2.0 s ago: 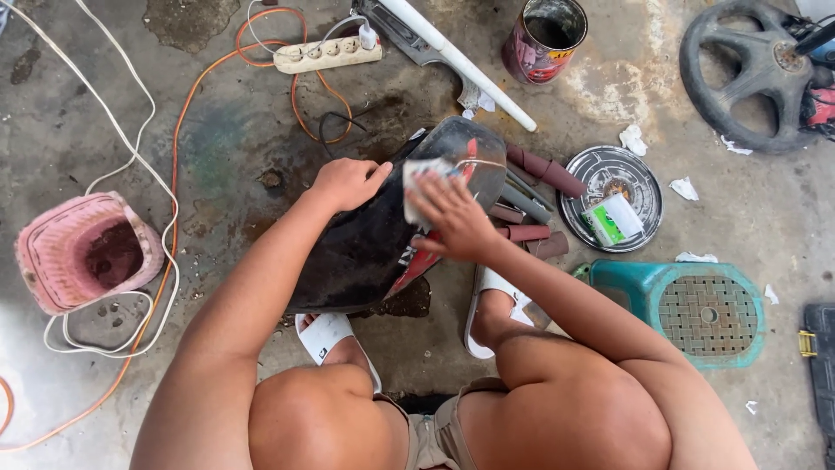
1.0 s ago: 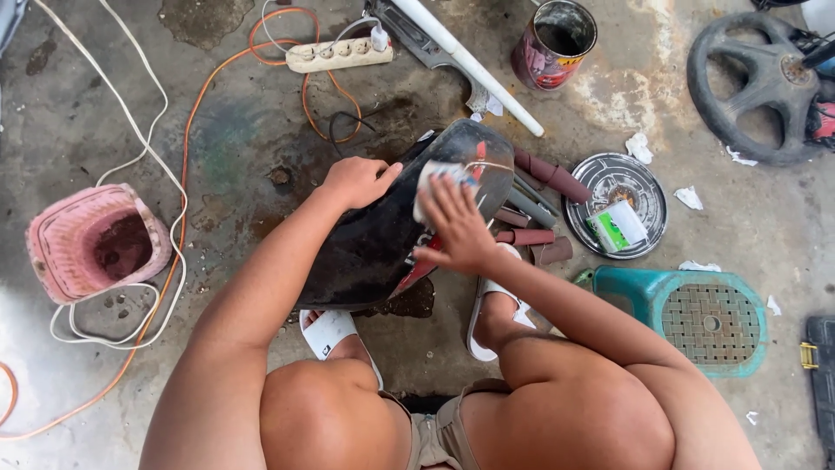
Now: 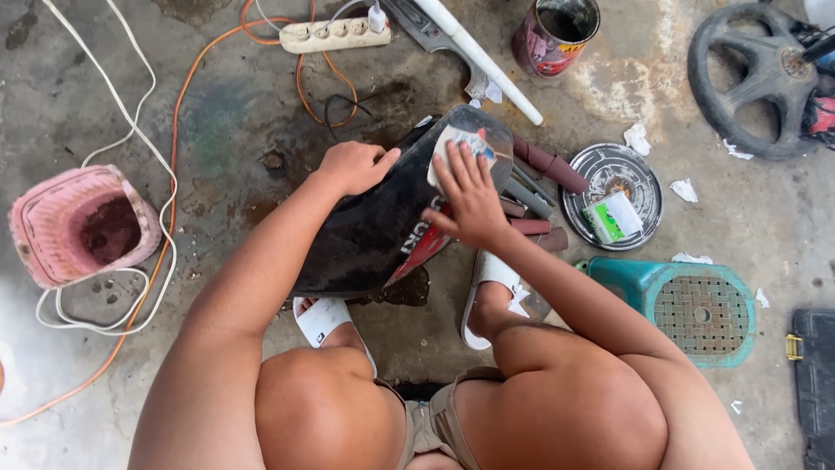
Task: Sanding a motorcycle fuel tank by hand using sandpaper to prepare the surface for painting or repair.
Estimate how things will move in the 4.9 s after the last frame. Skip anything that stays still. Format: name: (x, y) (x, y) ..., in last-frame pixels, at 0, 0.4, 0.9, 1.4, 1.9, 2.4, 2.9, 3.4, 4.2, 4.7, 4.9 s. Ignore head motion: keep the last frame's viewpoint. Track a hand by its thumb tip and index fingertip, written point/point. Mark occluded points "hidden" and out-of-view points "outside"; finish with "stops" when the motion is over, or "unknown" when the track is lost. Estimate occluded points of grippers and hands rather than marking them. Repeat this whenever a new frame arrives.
sandpaper sheet with white printed backing: (459, 155) (456, 159) (432, 189) (463, 153) (440, 176) (435, 179) (457, 164) (435, 187) (445, 176) (462, 152) (433, 187)
right hand: (419, 216)/(431, 157) (413, 223)/(428, 159) (410, 248)/(406, 192) (427, 209)/(436, 157) (406, 242)/(412, 176) (416, 242)/(414, 182) (419, 230)/(430, 163) (413, 251)/(412, 187) (419, 231)/(419, 175) (431, 200)/(434, 153) (418, 232)/(410, 187)

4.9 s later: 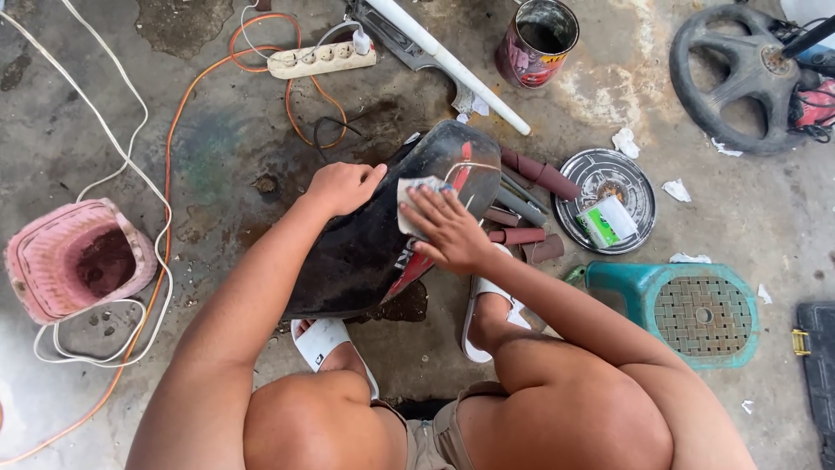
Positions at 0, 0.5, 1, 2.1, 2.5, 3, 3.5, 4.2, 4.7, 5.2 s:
sandpaper sheet with white printed backing: (423, 204) (450, 168) (427, 199) (438, 189) (430, 197) (441, 181) (448, 179) (449, 170) (427, 198) (453, 158)
right hand: (410, 249)/(399, 205) (431, 208)/(424, 171) (415, 236)/(401, 200) (408, 242)/(411, 191) (403, 252)/(403, 198) (414, 230)/(414, 182) (413, 234)/(420, 180) (412, 228)/(421, 172) (405, 256)/(401, 201) (420, 215)/(428, 163)

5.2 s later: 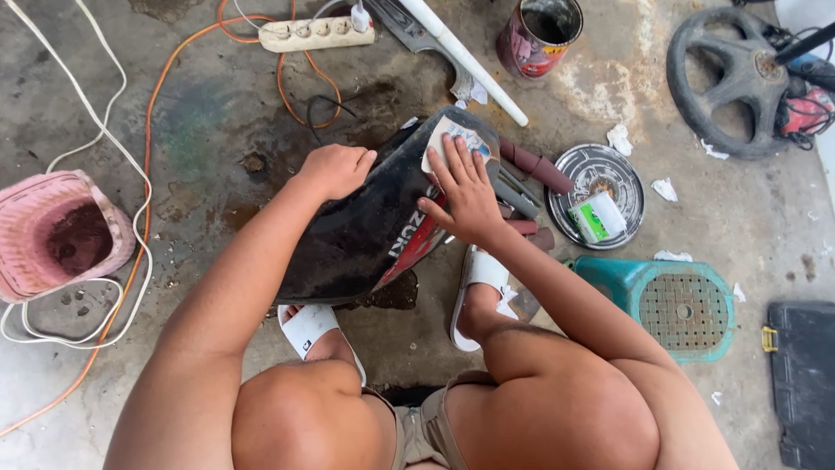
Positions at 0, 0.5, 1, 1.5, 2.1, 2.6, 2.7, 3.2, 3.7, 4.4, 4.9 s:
sandpaper sheet with white printed backing: (454, 146) (434, 176) (434, 164) (447, 151) (424, 180) (444, 154) (440, 163) (417, 191) (450, 147) (419, 186) (481, 131)
right hand: (417, 203)/(428, 150) (396, 241)/(405, 177) (402, 227)/(408, 169) (408, 214)/(420, 156) (400, 241)/(399, 183) (410, 214)/(418, 158) (400, 228)/(412, 166) (398, 249)/(392, 195) (417, 204)/(423, 153) (402, 241)/(396, 191) (427, 197)/(461, 129)

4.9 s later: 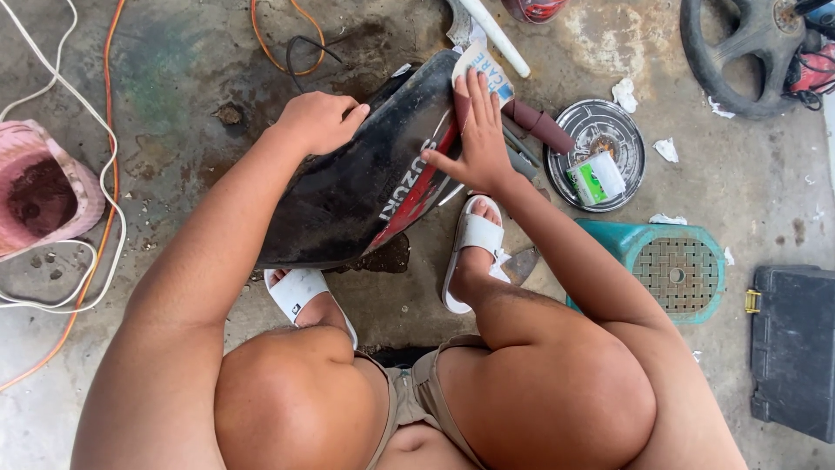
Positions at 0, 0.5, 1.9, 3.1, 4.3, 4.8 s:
sandpaper sheet with white printed backing: (481, 78) (415, 151) (438, 115) (446, 98) (467, 84) (460, 91)
right hand: (420, 154)/(459, 76) (399, 222)/(392, 156) (404, 188)/(412, 118) (400, 178)/(417, 104) (411, 152)/(440, 88) (396, 181)/(430, 97)

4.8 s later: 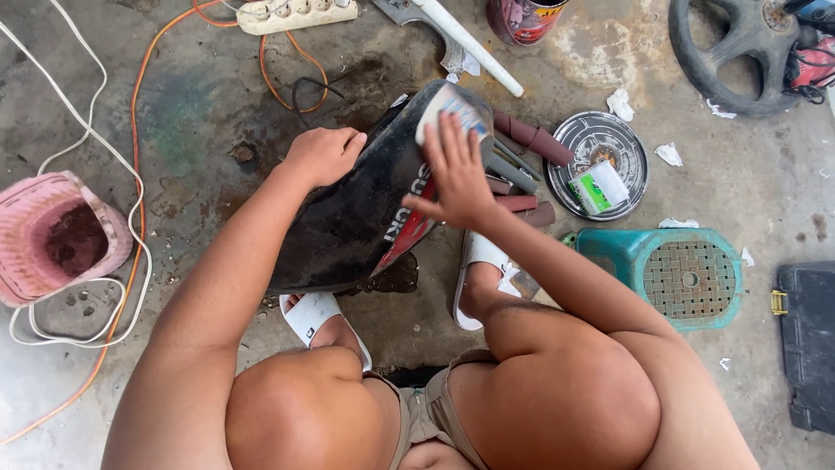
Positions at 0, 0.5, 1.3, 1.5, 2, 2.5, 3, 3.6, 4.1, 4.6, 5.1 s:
sandpaper sheet with white printed backing: (450, 116) (426, 140) (423, 142) (466, 104) (455, 112) (423, 141) (452, 108) (422, 143) (453, 111) (439, 126) (431, 128)
right hand: (396, 204)/(423, 124) (393, 220)/(404, 146) (392, 218)/(396, 149) (412, 168)/(441, 107) (400, 183)/(430, 116) (389, 217)/(399, 148) (406, 175)/(427, 115) (390, 214)/(398, 150) (411, 176)/(427, 117) (395, 192)/(413, 131) (398, 195)/(404, 136)

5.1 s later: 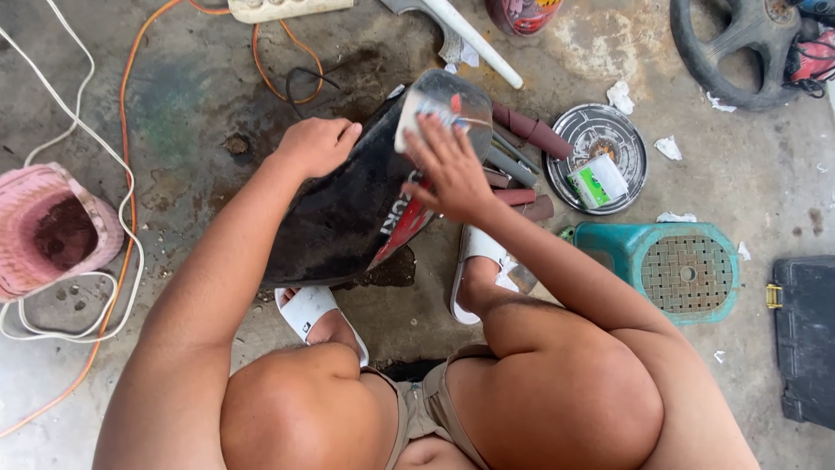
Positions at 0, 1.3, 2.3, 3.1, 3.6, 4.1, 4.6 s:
sandpaper sheet with white printed backing: (429, 120) (453, 105) (402, 174) (511, 120) (403, 196) (489, 110) (490, 114)
left hand: (359, 127)/(352, 131) (362, 128)/(355, 132) (362, 119)/(352, 139) (362, 122)/(349, 150) (362, 124)/(354, 145) stops
right hand: (396, 189)/(402, 128) (397, 167)/(424, 110) (398, 168)/(391, 142) (487, 101)/(499, 91) (390, 230)/(375, 193) (458, 120)/(476, 90) (461, 111)/(477, 88)

